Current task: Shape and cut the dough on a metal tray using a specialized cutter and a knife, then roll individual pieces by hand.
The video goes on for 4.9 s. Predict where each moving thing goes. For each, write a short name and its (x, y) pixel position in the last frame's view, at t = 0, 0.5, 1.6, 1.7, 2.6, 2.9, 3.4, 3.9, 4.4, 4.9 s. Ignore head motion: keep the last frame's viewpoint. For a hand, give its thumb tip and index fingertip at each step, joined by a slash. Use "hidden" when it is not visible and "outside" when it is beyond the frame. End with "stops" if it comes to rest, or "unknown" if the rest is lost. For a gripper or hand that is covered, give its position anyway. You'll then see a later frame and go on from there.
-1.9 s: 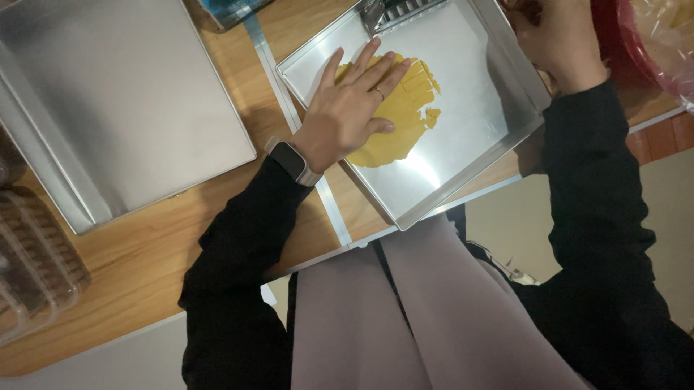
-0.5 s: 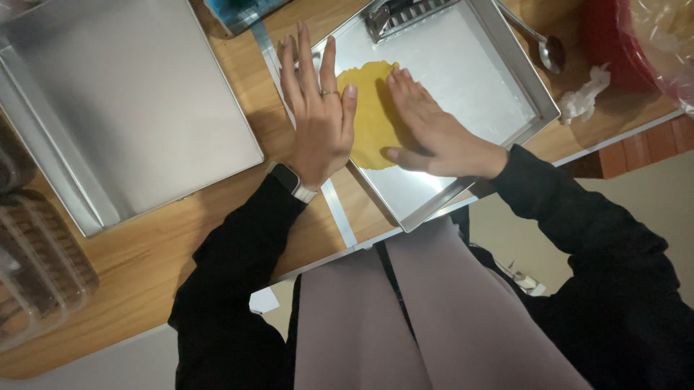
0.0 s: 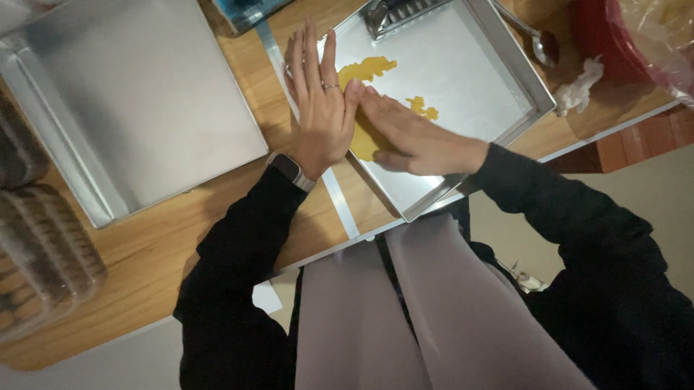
square metal baking tray: (423, 91) (419, 90) (432, 107) (433, 100) (433, 100) (433, 100) (433, 100) (433, 100) (437, 93) (436, 94)
clear plastic sheet: (656, 39) (656, 39) (656, 39) (657, 34) (498, 73) (436, 105) (419, 107) (414, 98) (413, 98) (408, 98)
left hand: (351, 78)/(330, 31) (339, 73)/(333, 37) (360, 68)/(353, 36) (415, 103)/(397, 61) (405, 104)/(415, 54) (356, 85)/(345, 70) (351, 108)/(327, 122) (334, 105)/(324, 102) (331, 44)/(324, 18) (320, 54)/(330, 17)
right hand: (373, 156)/(353, 94) (454, 79)/(440, 50) (534, 34)/(541, 2) (612, 43)/outside (481, 129)/(448, 115) (422, 196)/(377, 181) (379, 137)/(362, 87) (374, 155)/(359, 102) (387, 115)/(369, 69) (378, 145)/(363, 84)

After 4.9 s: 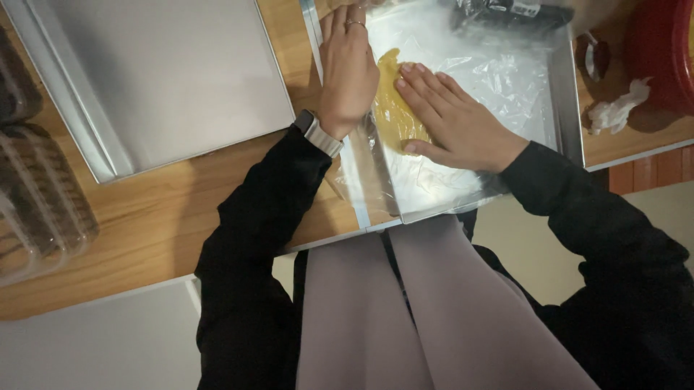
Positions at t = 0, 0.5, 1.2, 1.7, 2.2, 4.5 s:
flattened yellow dough: (401, 106) (397, 106) (404, 121) (405, 122) (408, 126) (434, 112)
clear plastic sheet: (450, 106) (452, 93) (435, 102) (433, 94) (424, 107) (467, 135)
left hand: (354, 37)/outside (360, 15)/outside (349, 39)/(367, 24) (357, 34)/(361, 30) (353, 39)/(361, 33) (435, 173)/(424, 123)
right hand: (403, 148)/(397, 80) (400, 166)/(378, 66) (384, 127)/(380, 113) (412, 79)/(407, 74) (404, 117)/(399, 116) (408, 144)/(419, 75)

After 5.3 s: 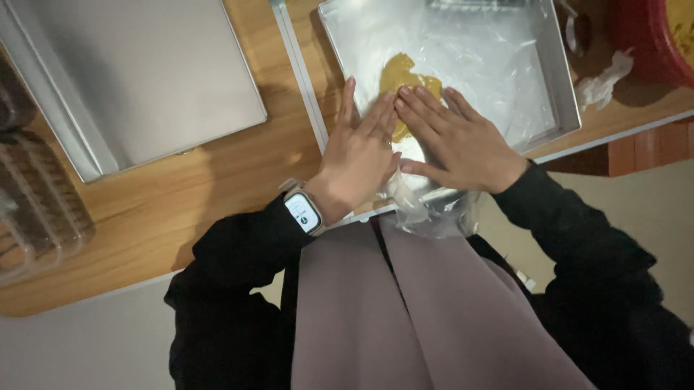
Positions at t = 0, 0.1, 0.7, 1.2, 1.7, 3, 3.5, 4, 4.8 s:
left hand: (404, 156)/(394, 111) (402, 160)/(393, 113) (397, 133)/(395, 66) (404, 146)/(410, 79) (403, 142)/(374, 64) (407, 153)/(397, 64) (398, 137)/(391, 67) (405, 135)/(400, 70) (418, 156)/(380, 48)
right hand: (403, 167)/(398, 98) (402, 167)/(400, 95) (418, 145)/(453, 72) (412, 159)/(430, 76) (399, 143)/(395, 79) (419, 158)/(420, 94) (428, 140)/(450, 69) (411, 162)/(433, 75) (430, 140)/(440, 71)

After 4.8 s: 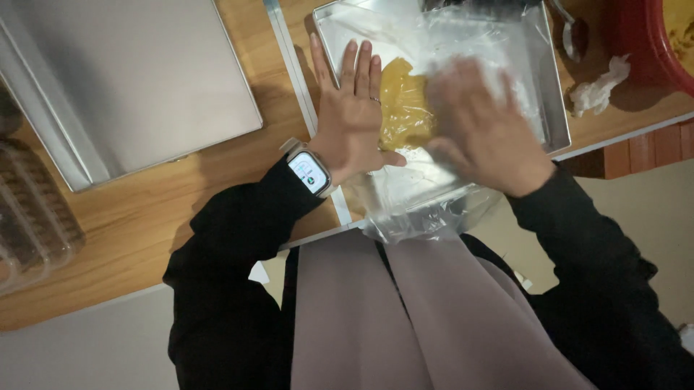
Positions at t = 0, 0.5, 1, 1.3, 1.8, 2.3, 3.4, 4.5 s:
flattened yellow dough: (404, 105) (400, 101) (392, 100) stops
clear plastic sheet: (436, 121) (436, 116) (430, 114) (426, 113) (423, 122) (416, 117) stops
left hand: (415, 161)/(376, 54) (409, 169)/(377, 50) (413, 164)/(369, 45) (401, 160)/(369, 43) (367, 81)/(390, 40) (388, 73)/(402, 35) (403, 64)/(392, 16) (387, 67)/(393, 13)
right hand: (428, 147)/(436, 78) (410, 147)/(406, 82) (377, 155)/(371, 84) (377, 158)/(386, 73) (388, 150)/(375, 93) (403, 180)/(376, 134) (410, 119)/(395, 63) (387, 131)/(371, 77)

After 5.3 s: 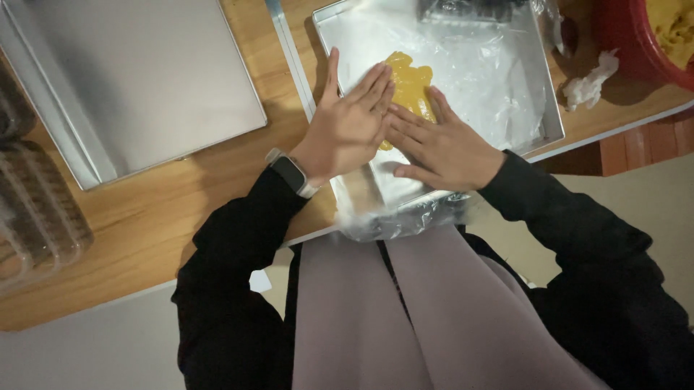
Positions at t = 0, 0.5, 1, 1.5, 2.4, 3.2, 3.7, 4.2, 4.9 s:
left hand: (391, 117)/(397, 77) (380, 118)/(396, 77) (370, 125)/(394, 63) (378, 135)/(400, 77) (382, 127)/(401, 84) (378, 130)/(393, 79) (379, 132)/(396, 81) (382, 132)/(393, 80) (396, 110)/(387, 53)
right hand: (394, 175)/(376, 127) (406, 165)/(412, 102) (403, 129)/(383, 93) (407, 116)/(408, 47) (408, 172)/(384, 128) (435, 170)/(397, 136) (414, 145)/(416, 90) (399, 143)/(395, 79) (397, 177)/(376, 116)

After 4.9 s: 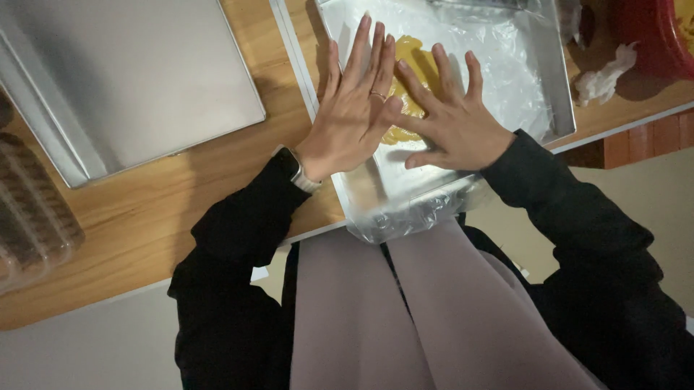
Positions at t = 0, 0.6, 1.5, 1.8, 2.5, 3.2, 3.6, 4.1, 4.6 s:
left hand: (404, 100)/(394, 36) (409, 96)/(402, 35) (405, 104)/(392, 44) (406, 102)/(393, 44) (403, 99)/(393, 41) (400, 95)/(391, 34) (399, 96)/(392, 32) (398, 91)/(389, 29) (394, 85)/(381, 21)
right hand: (402, 170)/(380, 105) (425, 122)/(410, 50) (414, 116)/(392, 67) (415, 109)/(407, 41) (412, 136)/(404, 71) (414, 140)/(421, 60) (413, 184)/(378, 146) (431, 141)/(414, 86) (402, 98)/(402, 28)

